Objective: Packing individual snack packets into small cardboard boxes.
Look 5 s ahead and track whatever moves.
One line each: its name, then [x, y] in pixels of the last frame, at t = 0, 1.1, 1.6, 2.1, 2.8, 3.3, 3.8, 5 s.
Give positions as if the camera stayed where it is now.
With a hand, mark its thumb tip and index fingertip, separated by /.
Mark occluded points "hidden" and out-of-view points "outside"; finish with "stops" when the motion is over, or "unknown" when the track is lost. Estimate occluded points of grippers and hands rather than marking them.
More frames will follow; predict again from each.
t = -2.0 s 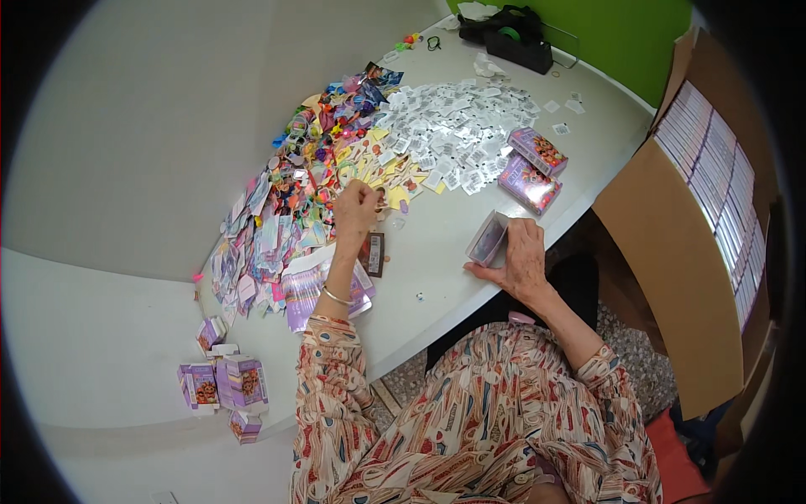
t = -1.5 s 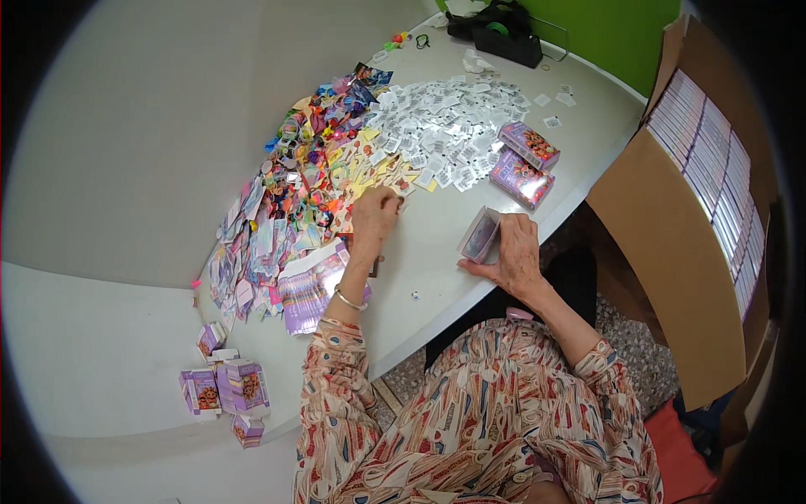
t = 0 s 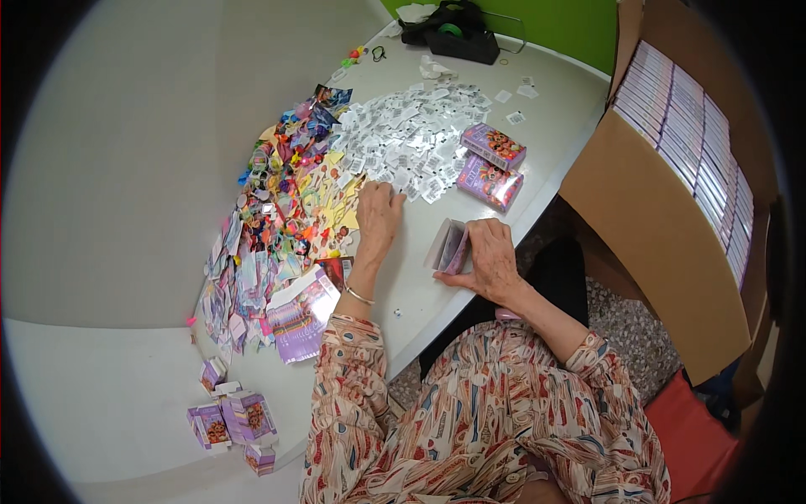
left hand: [398, 194]/[388, 186] [400, 204]/[393, 195] [384, 189]/[379, 188] [392, 178]/[389, 176] [397, 205]/[396, 193] [428, 248]/[428, 232] [436, 244]/[435, 237] [418, 251]/[416, 239]

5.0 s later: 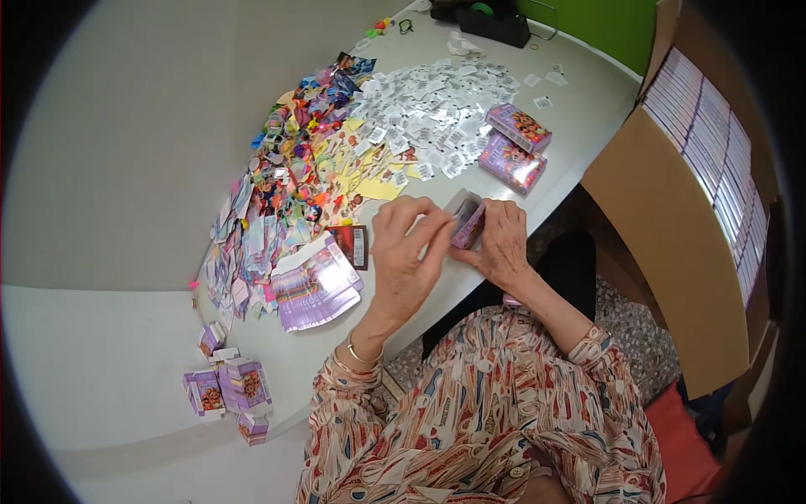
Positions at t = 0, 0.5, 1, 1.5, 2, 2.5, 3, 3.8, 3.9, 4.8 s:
purple cartoon cardboard box: [467, 222] [467, 219] [472, 222] [464, 214] [462, 226] [461, 220] [470, 207] [527, 153] [523, 153] [504, 153]
left hand: [439, 224]/[438, 212] [440, 233]/[437, 216] [464, 237]/[458, 206] [458, 220]/[450, 198] [441, 224]/[441, 205] [442, 235]/[435, 212] [447, 234]/[432, 202] [485, 172]/[473, 159] [489, 167]/[479, 159] [434, 227]/[417, 203]
right hand: [456, 249]/[482, 201] [459, 252]/[488, 190] [465, 252]/[478, 193] [460, 241]/[473, 186] [466, 251]/[472, 199] [457, 249]/[473, 195] [469, 235]/[488, 176] [514, 180]/[549, 128] [514, 182]/[547, 128] [504, 179]/[518, 126]

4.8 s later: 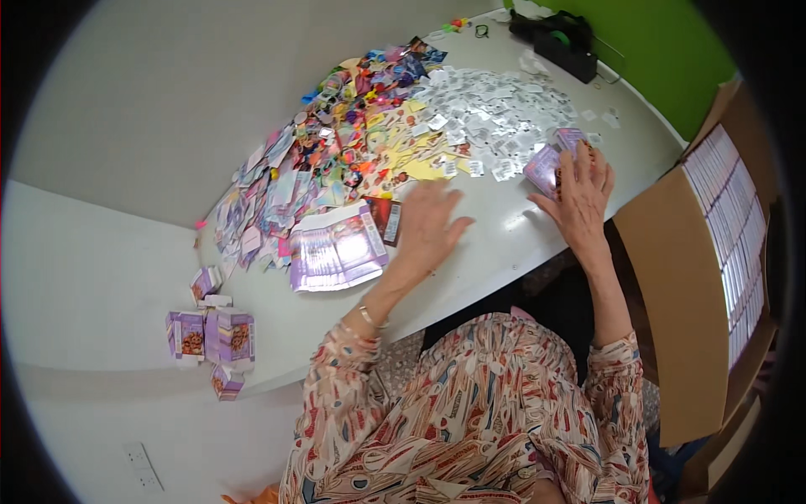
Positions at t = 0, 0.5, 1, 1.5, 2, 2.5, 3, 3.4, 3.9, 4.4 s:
purple cartoon cardboard box: [354, 242] [355, 241] [355, 236] [471, 226] [491, 253] [494, 272] [500, 267] [500, 276] [501, 281] [498, 238]
left hand: [467, 223]/[458, 196] [364, 258]/[345, 211] [344, 216]/[338, 219] [452, 214]/[447, 202] [461, 243]/[467, 222] [467, 274]/[476, 220] [477, 252]/[477, 226] [475, 246]/[479, 239] [471, 262]/[477, 240] [466, 237]/[471, 226]
right hand: [542, 196]/[568, 151] [481, 258]/[496, 220] [456, 266]/[481, 216] [455, 255]/[487, 204] [476, 260]/[480, 236] [484, 258]/[477, 263] [502, 241]/[498, 236] [503, 248]/[497, 245] [499, 251]/[498, 252] [534, 237]/[523, 203]

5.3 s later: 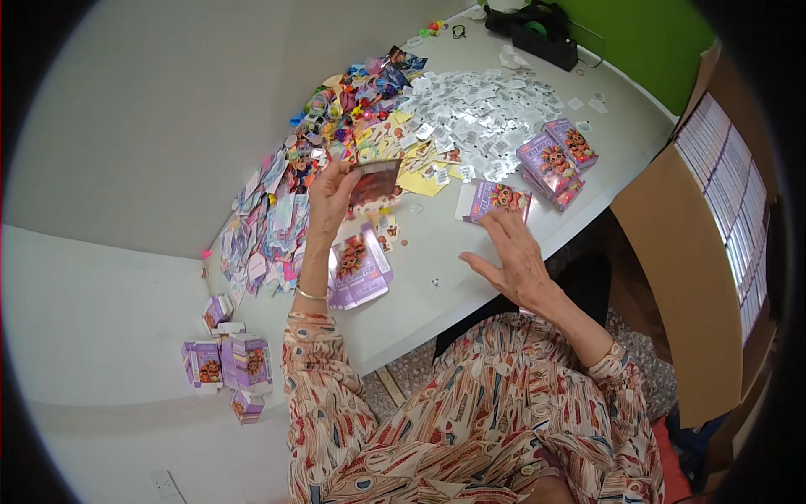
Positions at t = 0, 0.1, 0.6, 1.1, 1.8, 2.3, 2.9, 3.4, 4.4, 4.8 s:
purple cartoon cardboard box: [499, 204] [499, 204] [499, 204] [499, 204] [499, 204] [499, 204] [495, 207] [465, 262] [478, 222] [479, 228]
dark red and blue foil packet: [374, 184] [394, 188] [459, 233] [461, 257] [476, 253] [457, 250] [424, 207] [425, 248] [473, 189] [477, 195]
small pale blue packet: hidden hidden hidden hidden hidden hidden hidden hidden [317, 188] [451, 219]
left hand: [363, 176]/[364, 175] [373, 171]/[370, 173] [443, 235]/[428, 196] [456, 255]/[457, 253] [470, 276]/[459, 238] [442, 257]/[448, 236] [413, 207]/[414, 199] [435, 244]/[439, 236] [313, 188]/[312, 185] [444, 216]/[441, 204]
right hand: [473, 255]/[485, 218] [461, 267]/[469, 239] [474, 242]/[461, 238] [478, 257]/[480, 243] [479, 251]/[473, 261] [486, 246]/[497, 236] [505, 232]/[509, 180] [482, 296]/[461, 233] [477, 251]/[491, 201] [480, 255]/[496, 204]

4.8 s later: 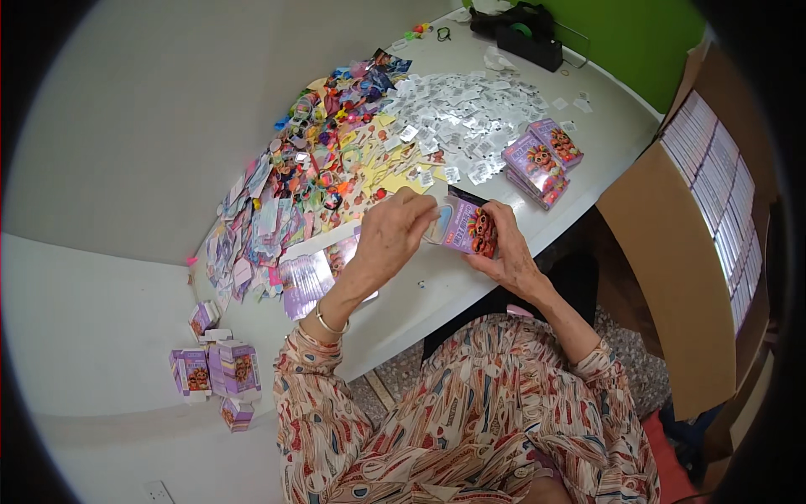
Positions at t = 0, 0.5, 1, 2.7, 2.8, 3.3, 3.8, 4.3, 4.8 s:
purple cartoon cardboard box: [467, 228] [492, 219] [520, 226] [514, 232] [514, 232] [514, 234] [508, 229] stops
dark red and blue foil packet: [466, 195] [494, 184] [519, 188] [516, 198] [516, 198] [516, 199] [513, 196] stops
yellow-backed sticker: hidden hidden hidden hidden hidden [417, 184] [413, 181] [427, 185] [435, 204]
small cartoon picture sticker: hidden hidden hidden hidden hidden hidden hidden [413, 176] [437, 182]
left hand: [433, 216]/[430, 204] [378, 190]/[378, 187] [396, 207]/[394, 202] [420, 182]/[408, 177] [421, 182]/[408, 176] [406, 177]/[403, 179] [402, 167]/[400, 171] [418, 175]/[419, 176] [426, 177]/[427, 178]
right hand: [469, 256]/[485, 205] [488, 248]/[507, 199] [511, 256]/[536, 211] [507, 257]/[534, 215] [507, 257]/[534, 215] [507, 258]/[533, 214] [503, 256]/[528, 209] stops

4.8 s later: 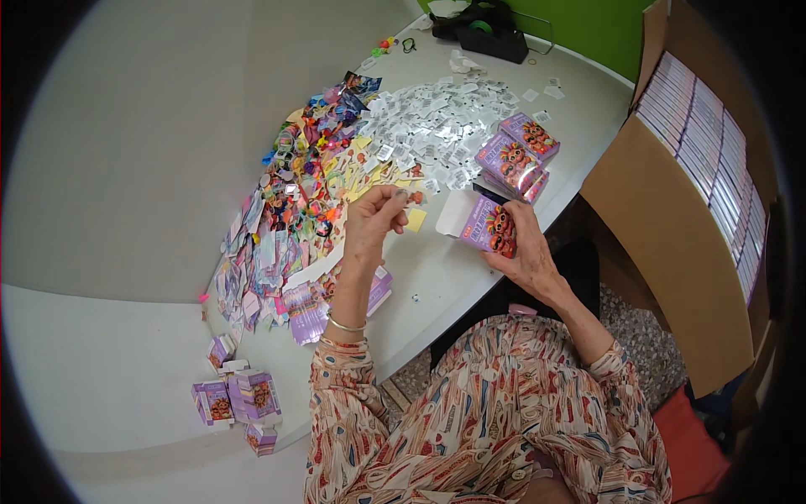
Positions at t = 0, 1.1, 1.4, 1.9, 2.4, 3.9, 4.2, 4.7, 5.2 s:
purple cartoon cardboard box: [489, 227] [497, 219] [494, 219] [486, 232] [473, 241] [489, 244] [488, 233] [483, 241] [484, 238]
dark red and blue foil packet: [490, 194] [512, 191] [508, 189] [486, 196] [463, 208] [463, 258] [404, 234] [458, 225] [475, 222]
small cartoon picture sticker: [413, 198] [476, 194] [475, 195] hidden hidden hidden hidden hidden hidden
left hand: [401, 195]/[404, 195] [431, 189]/[423, 181] [420, 181]/[416, 177] [455, 223]/[458, 213] [454, 215]/[461, 203] [471, 276]/[468, 241] [396, 241]/[388, 224] [458, 241]/[454, 223] [459, 240]/[460, 227]
right hand: [490, 255]/[507, 206] [486, 248]/[515, 204] [486, 250]/[516, 205] [480, 258]/[504, 210] [476, 283]/[482, 222] [475, 276]/[489, 219] [481, 258]/[502, 209] [475, 262]/[494, 218] [472, 262]/[496, 204]

